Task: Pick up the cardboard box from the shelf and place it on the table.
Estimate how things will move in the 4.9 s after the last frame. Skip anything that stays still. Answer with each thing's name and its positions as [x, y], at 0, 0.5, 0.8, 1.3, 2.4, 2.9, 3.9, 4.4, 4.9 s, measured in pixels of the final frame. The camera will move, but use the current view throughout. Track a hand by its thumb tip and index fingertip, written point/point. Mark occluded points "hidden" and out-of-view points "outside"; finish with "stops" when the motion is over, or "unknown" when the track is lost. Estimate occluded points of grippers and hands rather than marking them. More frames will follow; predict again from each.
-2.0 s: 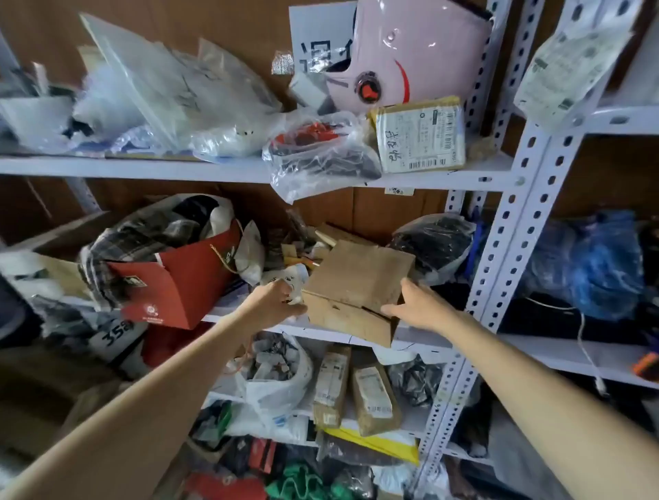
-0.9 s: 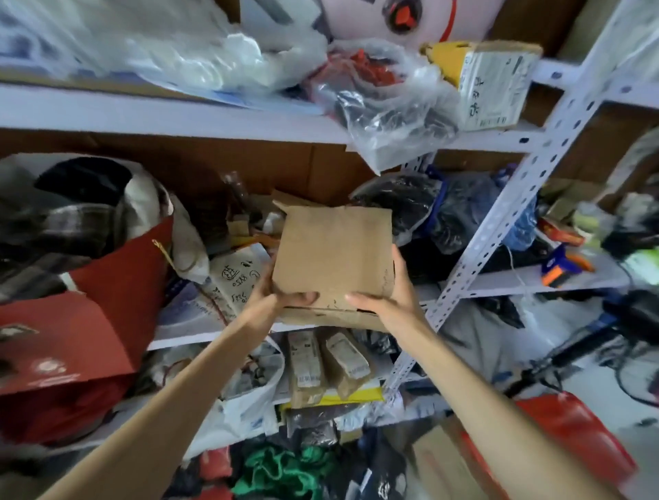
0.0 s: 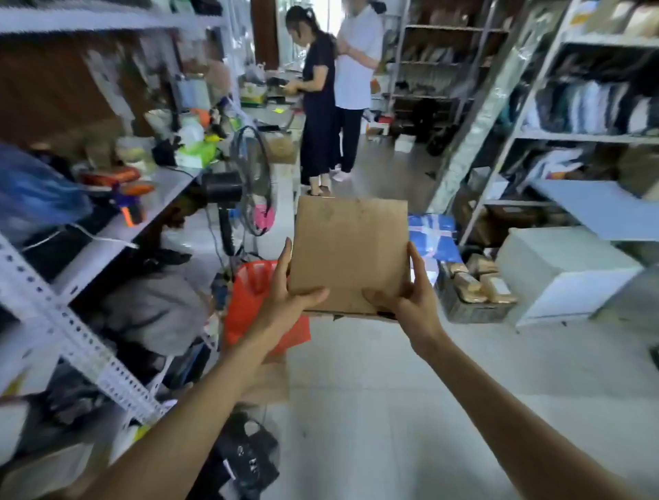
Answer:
brown cardboard box: [349, 257] [625, 262] outside outside outside outside outside outside outside
left hand: [327, 294]/[298, 241] [590, 283]/[565, 229] outside outside outside outside outside outside outside
right hand: [365, 295]/[406, 243] [625, 300]/outside outside outside outside outside outside outside outside

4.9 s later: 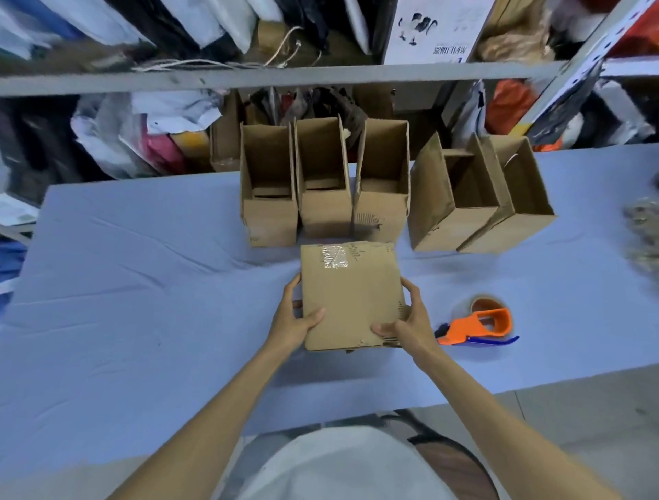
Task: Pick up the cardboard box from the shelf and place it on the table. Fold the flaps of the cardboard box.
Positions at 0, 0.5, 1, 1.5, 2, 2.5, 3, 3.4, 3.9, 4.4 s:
brown cardboard box: [352, 296] [352, 296] [363, 299] [366, 308] [347, 306] [335, 299] [342, 291] [348, 293] stops
left hand: [326, 308]/[303, 273] [329, 309]/[302, 271] [340, 294]/[306, 254] [340, 306]/[306, 260] [325, 282]/[313, 263] [309, 295]/[286, 292] [274, 252]/[282, 261] [305, 288]/[289, 273] [303, 305]/[287, 274] [303, 306]/[286, 278]
right hand: [375, 330]/[393, 281] [377, 328]/[401, 275] [380, 297]/[397, 260] [387, 305]/[398, 263] [368, 292]/[364, 234] [354, 280]/[384, 272] [366, 282]/[389, 251] [399, 275]/[396, 271] [403, 294]/[393, 278] [403, 292]/[401, 272]

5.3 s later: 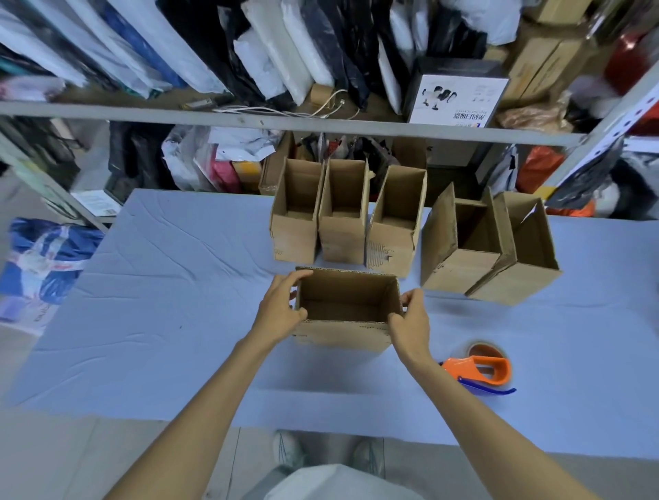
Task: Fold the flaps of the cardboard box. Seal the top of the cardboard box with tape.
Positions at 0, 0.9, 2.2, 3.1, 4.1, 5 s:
brown cardboard box: [347, 310] [345, 311] [373, 315] [372, 312] [372, 312] [372, 325]
orange and blue tape dispenser: [479, 369] [479, 369] [479, 369] [471, 367] [460, 297] [393, 283]
left hand: [302, 308]/[311, 271] [305, 312]/[304, 278] [342, 300]/[331, 292] [350, 293]/[334, 283] [348, 292]/[334, 283] [354, 268]/[365, 275]
right hand: [393, 323]/[398, 309] [377, 318]/[386, 307] [412, 304]/[419, 304] [470, 393]/[481, 369] [449, 329]/[457, 292] [395, 307]/[391, 267]

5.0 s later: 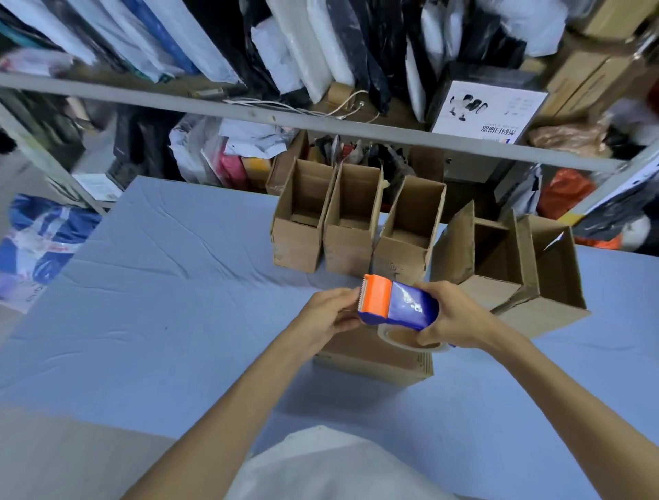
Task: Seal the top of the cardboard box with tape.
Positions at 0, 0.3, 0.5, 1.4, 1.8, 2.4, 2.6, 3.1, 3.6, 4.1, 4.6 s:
orange and blue tape dispenser: [399, 309] [394, 311] [378, 312] [372, 316] stops
left hand: [357, 288]/[368, 297] [353, 290]/[358, 295] [343, 298]/[346, 300] [310, 310]/[314, 315] [311, 320]/[317, 317] [316, 314]/[321, 317] [321, 317]/[321, 320] [317, 311]/[318, 312] [316, 310]/[318, 305] [319, 308]/[316, 307] [320, 304]/[320, 302]
right hand: [399, 337]/[398, 290] [391, 339]/[396, 292] [374, 337]/[384, 290] [366, 334]/[369, 290] [363, 331]/[367, 291] [361, 328]/[365, 288] stops

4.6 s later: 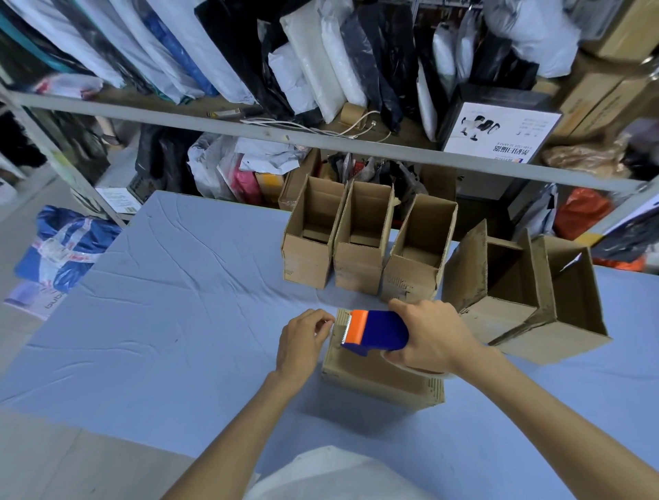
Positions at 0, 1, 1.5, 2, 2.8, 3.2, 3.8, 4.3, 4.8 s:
brown cardboard box: [380, 367] [381, 368] [387, 369] [391, 360] [325, 356] [325, 355] [333, 356] stops
orange and blue tape dispenser: [379, 333] [372, 333] [383, 336] [468, 357] [385, 349] [399, 350] [452, 364] [428, 370] [414, 382]
left hand: [330, 321]/[329, 320] [338, 328]/[334, 323] [338, 330]/[338, 324] [338, 333]/[340, 326] [281, 327]/[268, 313] [345, 346]/[349, 334] [348, 349]/[352, 335] [348, 351]/[358, 336] [349, 351]/[357, 338]
right hand: [372, 347]/[377, 305] [366, 346]/[377, 306] [374, 356]/[381, 312] [455, 375]/[453, 329] [377, 363]/[379, 317] [393, 367]/[389, 319] [445, 385]/[438, 340] [428, 380]/[427, 345] [410, 380]/[407, 365]

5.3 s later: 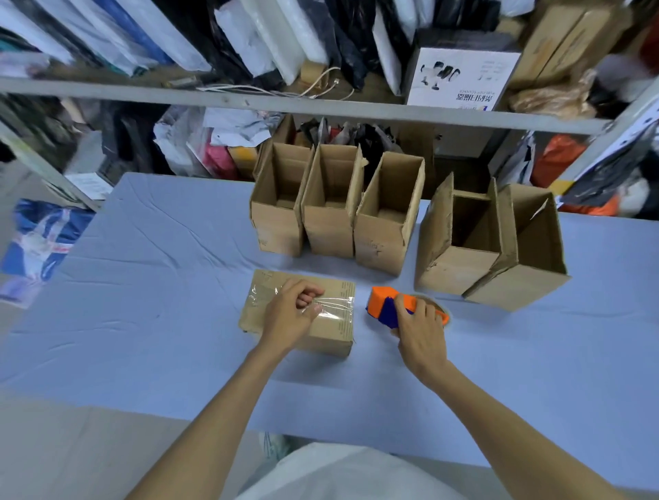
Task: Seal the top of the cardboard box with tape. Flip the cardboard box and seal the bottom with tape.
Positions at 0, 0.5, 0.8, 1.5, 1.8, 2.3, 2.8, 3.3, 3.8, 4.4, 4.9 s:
brown cardboard box: [299, 311] [300, 314] [299, 312] [302, 312] [303, 310] [303, 312] [301, 313] [300, 343] [310, 338] [311, 348] [308, 346]
orange and blue tape dispenser: [403, 310] [403, 325] [413, 331] [413, 331] [413, 331] [413, 331] [413, 331] [413, 331] [413, 331] [413, 331] [404, 323]
left hand: [318, 309]/[324, 295] [318, 309]/[324, 296] [319, 309]/[325, 296] [266, 295]/[249, 288] [265, 289]/[249, 284] [265, 285]/[249, 288] [264, 287]/[248, 289] [292, 286]/[283, 279] [285, 324]/[278, 293] [300, 336]/[282, 301] [355, 348]/[292, 302]
right hand: [401, 343]/[402, 303] [385, 337]/[398, 321] [346, 301]/[350, 323] [340, 291]/[356, 313] [338, 288]/[357, 311] [333, 310]/[355, 320] [324, 306]/[359, 306] [337, 317]/[337, 302] [343, 314]/[344, 304] [334, 348]/[346, 320] [395, 346]/[409, 325]

